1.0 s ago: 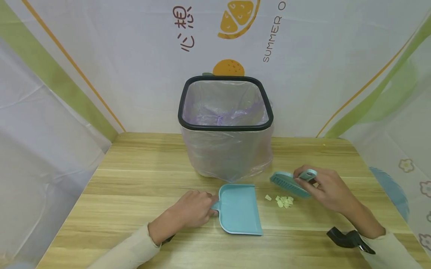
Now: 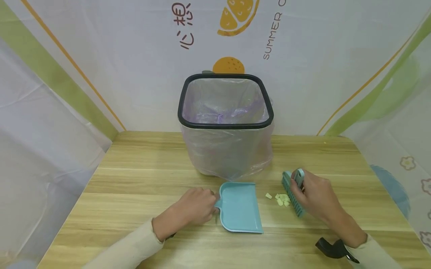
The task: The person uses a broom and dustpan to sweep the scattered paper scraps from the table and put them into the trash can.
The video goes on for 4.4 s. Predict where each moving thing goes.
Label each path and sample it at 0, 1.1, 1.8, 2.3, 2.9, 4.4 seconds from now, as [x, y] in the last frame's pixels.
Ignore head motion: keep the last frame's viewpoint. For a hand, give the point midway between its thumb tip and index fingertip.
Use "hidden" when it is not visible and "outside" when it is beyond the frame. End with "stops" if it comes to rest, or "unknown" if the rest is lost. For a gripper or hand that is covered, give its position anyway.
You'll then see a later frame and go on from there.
light blue hand broom: [293, 191] [287, 189] [257, 193] [271, 199] [265, 249] [291, 196]
pile of yellow paper scraps: [282, 200] [265, 203] [253, 210] [243, 208] stops
right hand: [291, 182] [283, 186] [256, 190] [272, 190] [263, 237] [289, 183]

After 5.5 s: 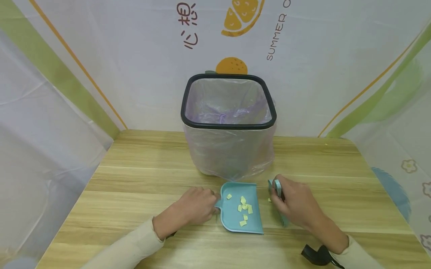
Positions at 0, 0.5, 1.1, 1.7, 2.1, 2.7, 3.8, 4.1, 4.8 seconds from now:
light blue dustpan: [240, 208] [240, 207] [240, 208] [238, 208] [240, 208] [240, 207] [243, 214] [244, 214] [248, 214]
light blue hand broom: [277, 197] [261, 200] [255, 202] [239, 200] [261, 199] [281, 201] stops
pile of yellow paper scraps: [244, 208] [244, 209] [241, 208] [229, 208] [229, 207] [229, 208] [232, 212] stops
right hand: [273, 192] [258, 192] [251, 192] [238, 189] [262, 187] [283, 189] stops

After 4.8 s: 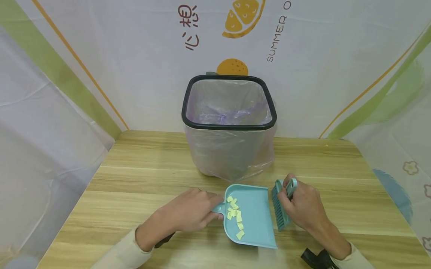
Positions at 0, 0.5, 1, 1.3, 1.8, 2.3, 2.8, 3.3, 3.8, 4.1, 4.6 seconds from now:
light blue dustpan: [248, 214] [251, 210] [254, 205] [255, 200] [258, 188] [258, 171] [256, 143] [237, 110] [217, 98] [214, 93] [219, 85]
light blue hand broom: [281, 203] [281, 202] [281, 200] [284, 193] [290, 189] [279, 216] [280, 203] stops
pile of yellow paper scraps: [235, 214] [236, 210] [238, 206] [239, 200] [241, 189] [240, 171] [238, 147] [222, 117] [206, 103] [203, 98] [214, 111]
left hand: [217, 214] [218, 211] [219, 209] [219, 204] [219, 192] [216, 174] [215, 146] [201, 115] [186, 104] [179, 100] [188, 83]
right hand: [282, 190] [282, 191] [282, 191] [281, 190] [278, 191] [275, 184] [281, 193] stops

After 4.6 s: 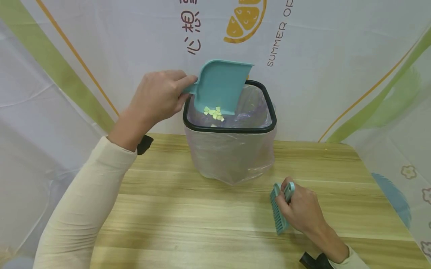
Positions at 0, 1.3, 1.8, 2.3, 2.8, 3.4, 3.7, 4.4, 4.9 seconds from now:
light blue dustpan: [220, 88] [226, 95] [228, 101] [237, 123] [244, 156] [252, 196] [248, 207] [240, 213] [242, 212]
light blue hand broom: [279, 206] [279, 206] [279, 207] [278, 207] [278, 207] [288, 195] [281, 207] [279, 207] [279, 203]
pile of yellow paper scraps: [215, 114] [227, 126] stops
left hand: [190, 86] [187, 104] [185, 113] [193, 128] [198, 158] [213, 192] [214, 202] [212, 209] [216, 207]

